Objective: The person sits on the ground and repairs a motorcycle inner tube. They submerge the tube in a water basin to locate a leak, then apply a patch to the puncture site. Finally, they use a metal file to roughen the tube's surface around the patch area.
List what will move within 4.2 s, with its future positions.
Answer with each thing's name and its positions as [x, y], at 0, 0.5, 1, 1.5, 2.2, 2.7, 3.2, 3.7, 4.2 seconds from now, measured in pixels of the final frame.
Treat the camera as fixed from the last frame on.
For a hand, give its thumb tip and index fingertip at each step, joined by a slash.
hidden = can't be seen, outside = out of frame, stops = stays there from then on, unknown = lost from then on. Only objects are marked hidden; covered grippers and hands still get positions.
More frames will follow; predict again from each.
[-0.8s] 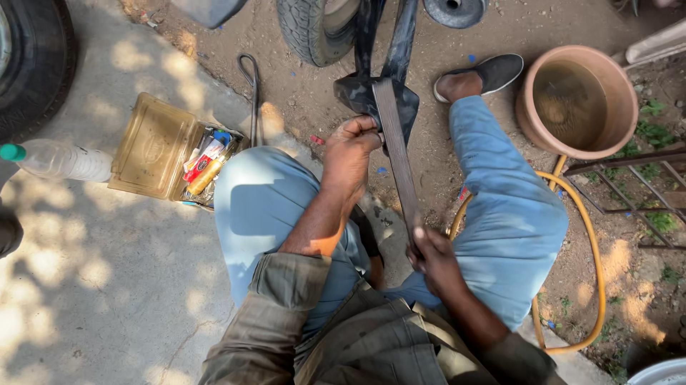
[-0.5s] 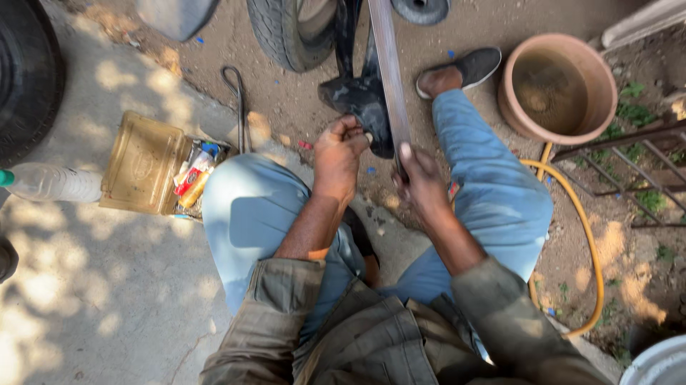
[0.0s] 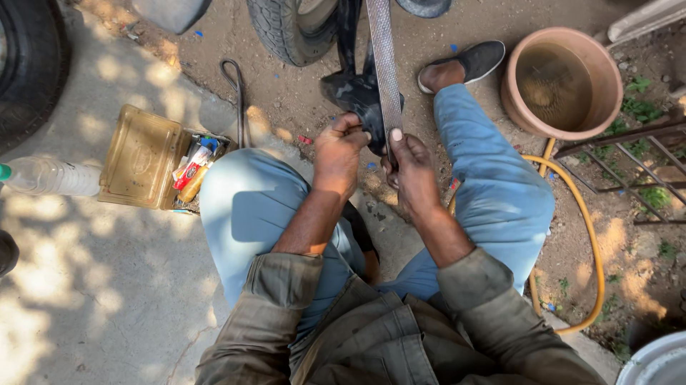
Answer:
long flat metal file: [385, 66] [370, 74] [372, 102] [377, 140] [366, 66] [367, 106] [376, 132] [391, 168] [386, 157]
black rubber inner tube: [361, 94] [352, 94] [347, 92] [342, 91] [345, 92] [342, 91] [340, 89] [348, 93] [338, 94]
right hand: [398, 146]/[392, 164] [391, 156]/[385, 175] [392, 176]/[387, 194] [398, 206]/[394, 223] [386, 149]/[380, 168] [386, 180]/[382, 197] [397, 200]/[394, 216] [409, 219]/[407, 236] [409, 213]/[407, 230]

